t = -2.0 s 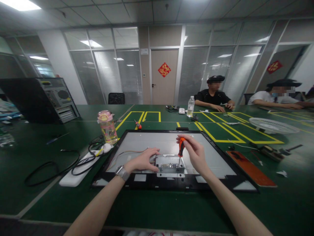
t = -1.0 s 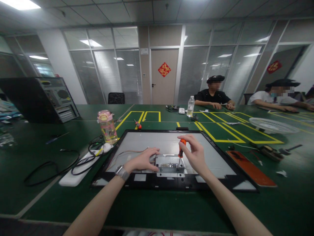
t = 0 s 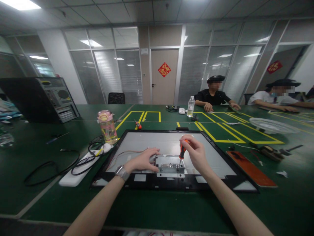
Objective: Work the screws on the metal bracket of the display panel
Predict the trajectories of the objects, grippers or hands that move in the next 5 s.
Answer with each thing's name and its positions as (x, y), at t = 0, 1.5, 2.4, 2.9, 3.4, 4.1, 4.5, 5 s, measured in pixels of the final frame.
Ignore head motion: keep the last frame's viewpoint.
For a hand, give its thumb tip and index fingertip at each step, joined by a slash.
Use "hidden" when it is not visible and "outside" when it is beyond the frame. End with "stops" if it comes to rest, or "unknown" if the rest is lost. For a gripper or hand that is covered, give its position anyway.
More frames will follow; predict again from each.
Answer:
orange and black screwdriver: (183, 152) (180, 151) (182, 151) (181, 151) (181, 151) (179, 148) (174, 150) (171, 152)
right hand: (182, 141)/(180, 141) (182, 141)/(175, 137) (185, 140)/(178, 137) (185, 141)/(178, 136) (185, 141)/(178, 136) (182, 139)/(181, 132) (175, 143)/(175, 137) (173, 146)/(173, 138)

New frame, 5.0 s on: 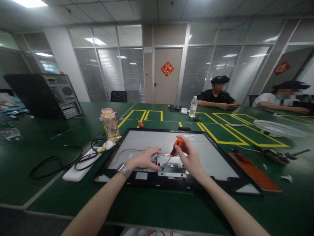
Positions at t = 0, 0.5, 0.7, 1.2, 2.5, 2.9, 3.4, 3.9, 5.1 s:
right hand: (176, 146)/(176, 138) (175, 150)/(171, 140) (177, 148)/(174, 144) (177, 146)/(174, 143) (176, 147)/(174, 141) (180, 143)/(175, 138) (180, 145)/(175, 142) (179, 145)/(175, 142) (178, 146)/(173, 136)

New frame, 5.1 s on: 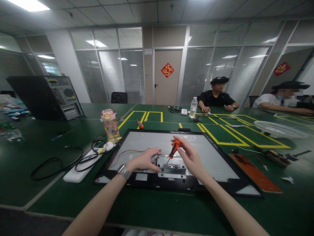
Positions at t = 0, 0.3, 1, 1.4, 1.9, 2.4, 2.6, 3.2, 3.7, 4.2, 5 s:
right hand: (178, 147)/(173, 138) (175, 148)/(173, 140) (179, 146)/(174, 139) (179, 146)/(174, 140) (177, 147)/(173, 139) (176, 148)/(174, 144) (179, 146)/(173, 138) (180, 146)/(173, 145) (179, 147)/(173, 145) (178, 148)/(175, 146) (178, 149)/(175, 147)

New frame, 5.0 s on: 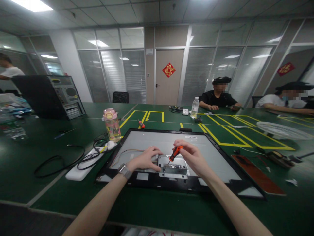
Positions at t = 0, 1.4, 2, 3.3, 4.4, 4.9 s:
right hand: (180, 149)/(176, 147) (179, 146)/(175, 140) (178, 148)/(175, 142) (180, 146)/(175, 143) (180, 148)/(176, 146) (181, 144)/(175, 138)

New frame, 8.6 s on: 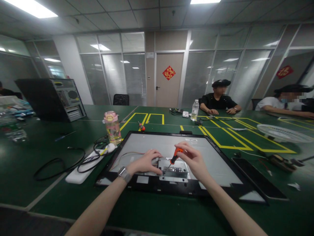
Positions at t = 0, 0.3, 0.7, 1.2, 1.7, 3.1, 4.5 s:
right hand: (178, 153)/(174, 147) (178, 151)/(173, 143) (179, 151)/(173, 140) (180, 150)/(174, 139) (180, 150)/(174, 141) (177, 152)/(174, 145) (179, 151)/(174, 140)

